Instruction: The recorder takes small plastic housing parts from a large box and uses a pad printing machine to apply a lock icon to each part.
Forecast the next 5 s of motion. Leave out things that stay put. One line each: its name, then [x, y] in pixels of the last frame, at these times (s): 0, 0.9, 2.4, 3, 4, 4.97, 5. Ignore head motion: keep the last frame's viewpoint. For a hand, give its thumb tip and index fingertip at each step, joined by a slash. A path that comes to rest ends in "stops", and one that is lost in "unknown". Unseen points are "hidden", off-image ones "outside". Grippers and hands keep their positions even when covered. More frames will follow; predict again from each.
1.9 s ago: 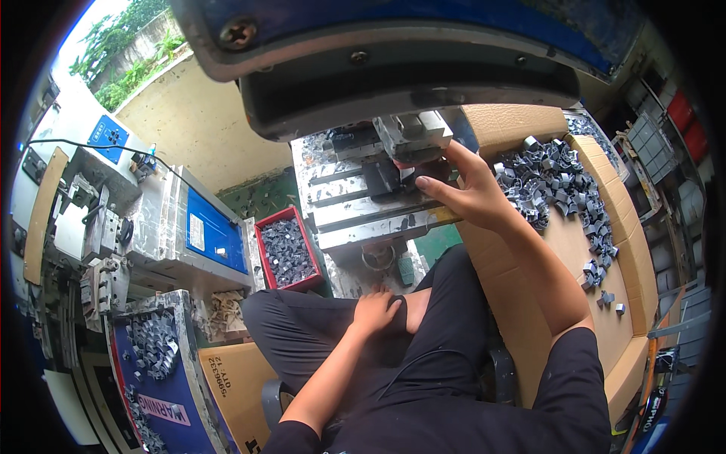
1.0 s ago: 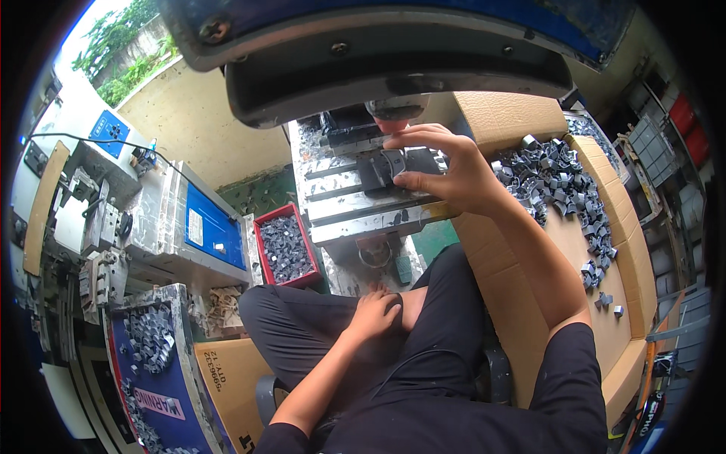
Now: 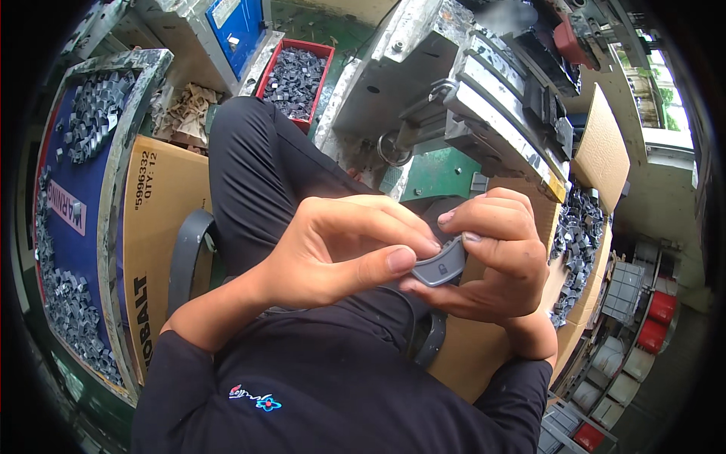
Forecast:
gray plastic housing part: [440, 266] [563, 195] hidden [549, 111] hidden hidden hidden
left hand: [405, 260]/[427, 255] [469, 251]/[490, 224] [538, 116]/[539, 85] [539, 119]/[540, 82] [277, 98]/[261, 68] [303, 118]/[298, 116] [303, 118]/[298, 116]
right hand: [402, 276]/[467, 238] [544, 215]/[579, 157] [538, 139]/[546, 114] [534, 138]/[553, 106] [538, 138]/[559, 105] [580, 200]/[582, 203] [575, 203]/[580, 199]

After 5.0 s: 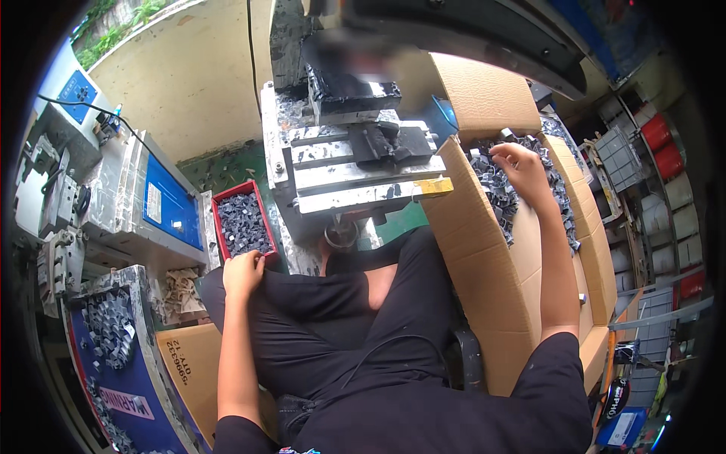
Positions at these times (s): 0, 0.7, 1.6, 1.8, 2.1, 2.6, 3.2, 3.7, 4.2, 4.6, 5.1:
gray plastic housing part: hidden [490, 136] [350, 328] [338, 341] [341, 345] [370, 317] [364, 303] [368, 282] [360, 284] [360, 289] [347, 338]
gray plastic housing part: hidden hidden hidden hidden hidden hidden hidden hidden [132, 328] [110, 339] [309, 324]
left hand: [262, 259]/[259, 259] [262, 259]/[259, 258] [349, 347]/[343, 287] [320, 350]/[344, 306] [322, 362]/[353, 317] [350, 337]/[367, 298] [353, 332]/[330, 272] [136, 311]/[129, 307] [143, 336]/[127, 321] [119, 337]/[104, 328] [318, 343]/[303, 294]
right hand: [494, 158]/[495, 151] [489, 151]/[494, 134] [360, 338]/[338, 305] [362, 346]/[343, 318] [367, 327]/[354, 324] [377, 336]/[357, 334] [379, 308]/[358, 275] [381, 295]/[358, 261] [377, 295]/[347, 264] [377, 296]/[346, 271] [361, 350]/[341, 314]

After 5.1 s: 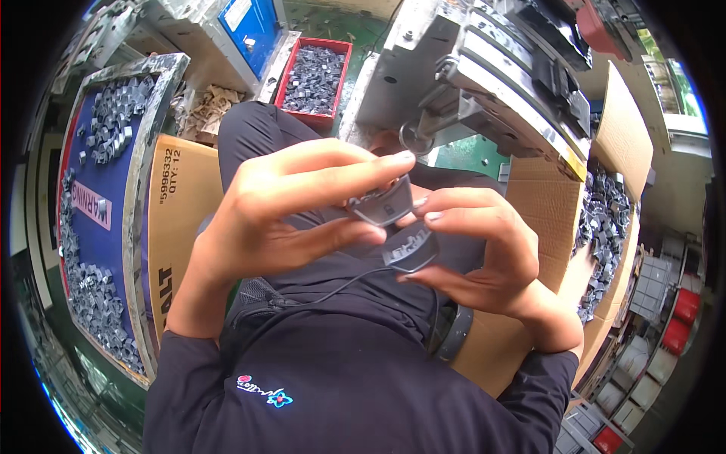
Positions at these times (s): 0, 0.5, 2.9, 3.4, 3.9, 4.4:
gray plastic housing part: [410, 249] [434, 240] hidden [425, 238] stops
gray plastic housing part: [383, 203] [427, 214] [426, 212] [425, 212] [425, 213] hidden
left hand: [369, 233]/[411, 160] [415, 249]/[439, 173] [422, 248]/[436, 174] [419, 242]/[435, 175] [421, 242]/[435, 175] unknown
right hand: [408, 272]/[434, 217] [421, 255]/[462, 213] unknown

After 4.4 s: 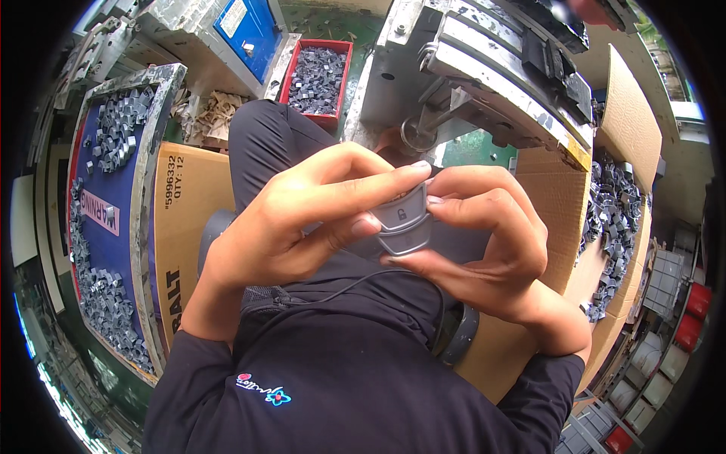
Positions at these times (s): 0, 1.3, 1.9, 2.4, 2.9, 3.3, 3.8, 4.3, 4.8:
gray plastic housing part: [405, 237] [427, 212] [546, 156] [552, 157] [571, 144] [585, 85] [574, 69] [568, 70] [568, 70]
gray plastic housing part: hidden [261, 106] [327, 217] [352, 226] [356, 231] [344, 230] [373, 232] [368, 236] [368, 243]
right hand: [401, 251]/[439, 211] [438, 233]/[430, 173] [541, 192]/[572, 151] [553, 189]/[576, 151] [573, 177]/[596, 141] [596, 115]/[603, 95] [587, 96]/[586, 74] [585, 96]/[579, 76] [573, 99]/[575, 77]

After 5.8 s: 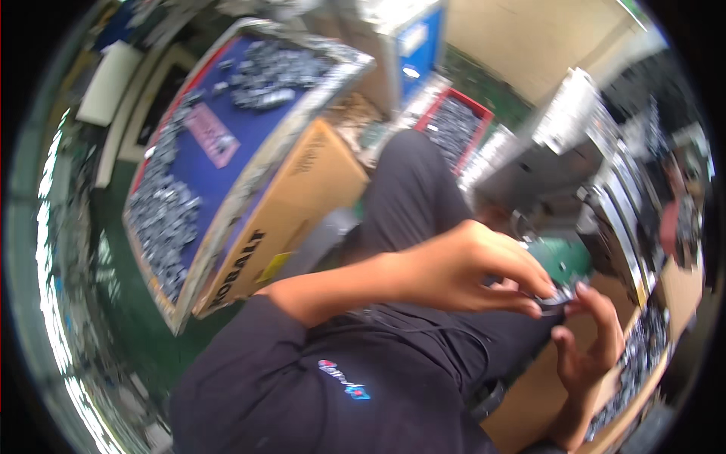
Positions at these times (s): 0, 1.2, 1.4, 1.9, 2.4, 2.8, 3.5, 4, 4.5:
gray plastic housing part: [656, 227] [656, 227] [656, 227] [656, 227] [656, 227] [656, 227] [609, 261] [563, 292] [558, 293]
gray plastic housing part: [556, 300] [559, 278] [570, 282] [584, 280] [651, 260] [681, 250] [663, 232] [655, 229] [655, 228]
right hand: [549, 328]/[582, 289] [556, 292]/[569, 257] [565, 298]/[581, 264] [564, 298]/[589, 260] [626, 276]/[660, 246] [664, 255]/[678, 241] [648, 240]/[660, 222] [649, 245]/[655, 223] [637, 255]/[653, 235]

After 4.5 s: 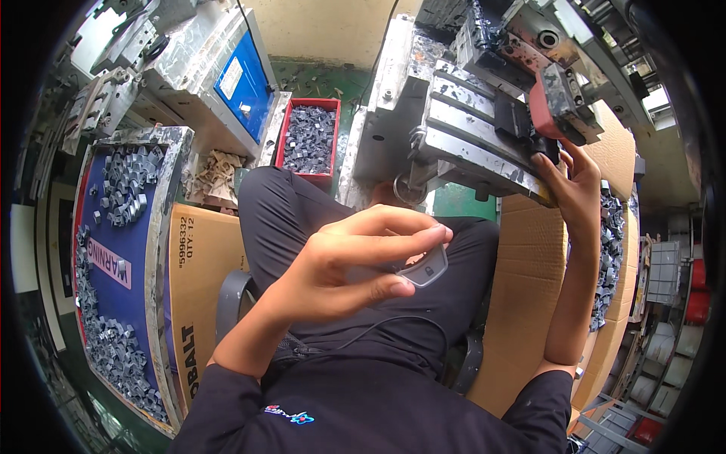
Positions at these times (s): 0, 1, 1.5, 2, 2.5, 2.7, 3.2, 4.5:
gray plastic housing part: [535, 123] [533, 122] [533, 122] [534, 114] [443, 270] [436, 287] [442, 294] [133, 250]
left hand: [415, 303]/[438, 235] [319, 160]/[317, 153] [502, 119]/[511, 97] [529, 137]/[530, 101] [434, 293]/[457, 234] [422, 312]/[450, 264] [425, 323]/[455, 275] [139, 246]/[123, 239]
right hand: [532, 159]/[542, 128] [523, 159]/[542, 119] [519, 156]/[539, 114] [520, 156]/[539, 118] [456, 273]/[482, 239] [446, 286]/[472, 251] [451, 293]/[477, 258] unknown

